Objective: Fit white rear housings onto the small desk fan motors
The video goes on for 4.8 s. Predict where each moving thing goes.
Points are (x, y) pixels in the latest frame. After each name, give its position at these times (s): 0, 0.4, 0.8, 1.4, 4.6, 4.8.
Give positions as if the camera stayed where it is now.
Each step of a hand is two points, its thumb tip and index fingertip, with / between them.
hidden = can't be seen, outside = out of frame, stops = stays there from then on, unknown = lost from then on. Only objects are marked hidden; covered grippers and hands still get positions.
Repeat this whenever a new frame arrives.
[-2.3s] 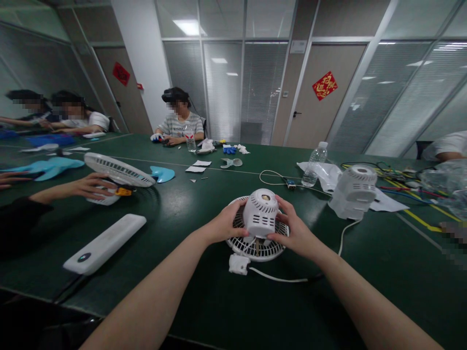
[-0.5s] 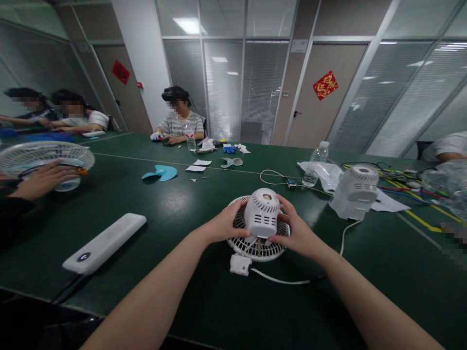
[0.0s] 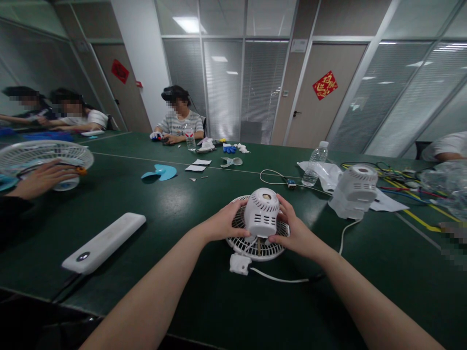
left hand: (248, 234)/(251, 201) (248, 234)/(251, 202) (252, 232)/(252, 196) (250, 234)/(251, 198) (227, 204)/(229, 200) (227, 204)/(229, 200)

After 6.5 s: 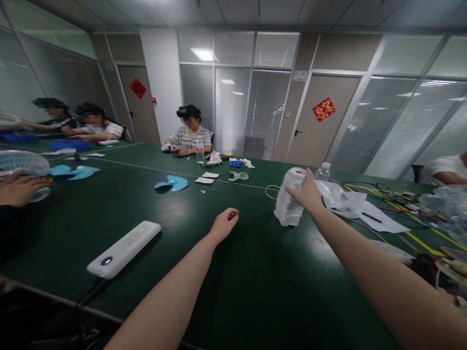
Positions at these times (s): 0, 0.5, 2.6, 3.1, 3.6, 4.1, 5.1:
white vented rear housing: (294, 182) (275, 180) (264, 177) stops
fan motor with white grille and cord: (429, 277) (429, 277) hidden (259, 247) (260, 244) (264, 246) (264, 246)
stack of white rear housings: (290, 202) (271, 200) (262, 193) stops
right hand: (287, 187)/(309, 169) (266, 192)/(292, 172) unknown

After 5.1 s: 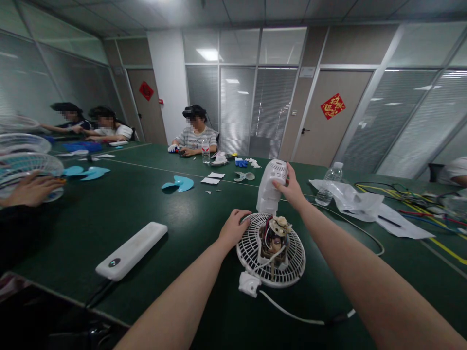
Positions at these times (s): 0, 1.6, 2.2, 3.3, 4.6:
white vented rear housing: (275, 176) (283, 172) (293, 220) (283, 233) (282, 233)
left hand: (248, 219)/(252, 213) (249, 220)/(252, 214) (250, 219)/(253, 214) (275, 263)/(273, 212) (274, 260)/(274, 219)
right hand: (273, 182)/(286, 162) (281, 179)/(300, 160) (291, 240)/(314, 209) (291, 258)/(298, 218) (292, 258)/(296, 218)

